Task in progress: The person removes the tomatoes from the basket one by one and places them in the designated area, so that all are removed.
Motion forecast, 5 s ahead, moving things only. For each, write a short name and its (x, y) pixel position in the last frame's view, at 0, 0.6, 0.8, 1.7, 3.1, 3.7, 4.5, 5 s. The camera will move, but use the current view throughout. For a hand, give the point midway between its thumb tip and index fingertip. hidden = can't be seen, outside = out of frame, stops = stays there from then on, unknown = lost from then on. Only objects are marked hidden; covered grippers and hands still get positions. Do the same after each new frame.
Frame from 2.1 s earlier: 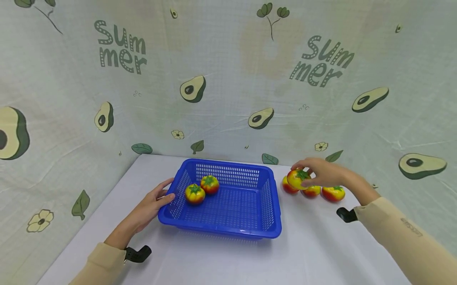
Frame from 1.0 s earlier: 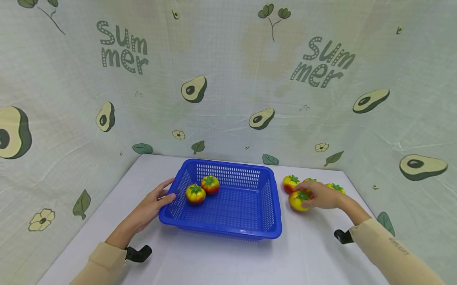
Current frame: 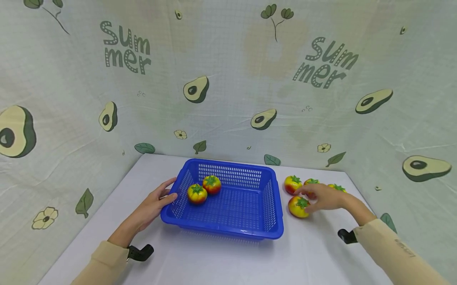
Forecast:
yellow-red tomato: (197, 194) (197, 194) (197, 194) (197, 194) (197, 195) (200, 192) (264, 173) (303, 180)
right hand: (304, 206) (281, 173) (266, 170) (205, 185) (193, 200) (197, 197) (263, 178) (305, 184)

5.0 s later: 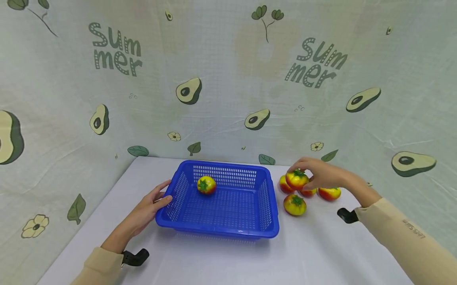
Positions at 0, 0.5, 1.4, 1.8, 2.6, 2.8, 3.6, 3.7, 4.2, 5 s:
yellow-red tomato: (297, 179) (321, 192) (320, 205) stops
right hand: (299, 183) (321, 196) (321, 211) (319, 212) (320, 211) (320, 206) (304, 177) (301, 176) (283, 170) (243, 170)

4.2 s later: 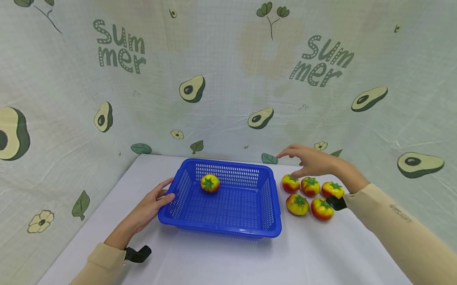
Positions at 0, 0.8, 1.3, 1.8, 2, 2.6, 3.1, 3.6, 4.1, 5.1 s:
yellow-red tomato: (210, 184) (210, 184) (210, 184) (210, 184) (210, 184) (209, 183) (209, 185) (213, 181) (222, 175) (273, 169)
right hand: (286, 169) (246, 169) (224, 174) (214, 179) (212, 181) (207, 186) (207, 189) (210, 184) (219, 178) (273, 172)

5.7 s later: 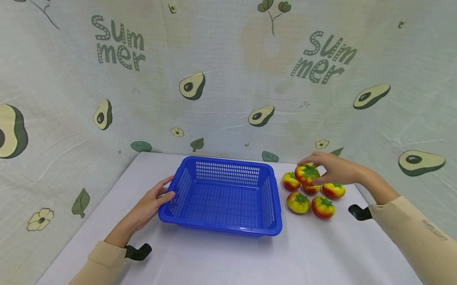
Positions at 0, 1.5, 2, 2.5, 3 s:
yellow-red tomato: (307, 174) (346, 196) (347, 202) (346, 206) (346, 209)
right hand: (309, 177) (349, 197) (351, 202) (350, 207) (351, 208)

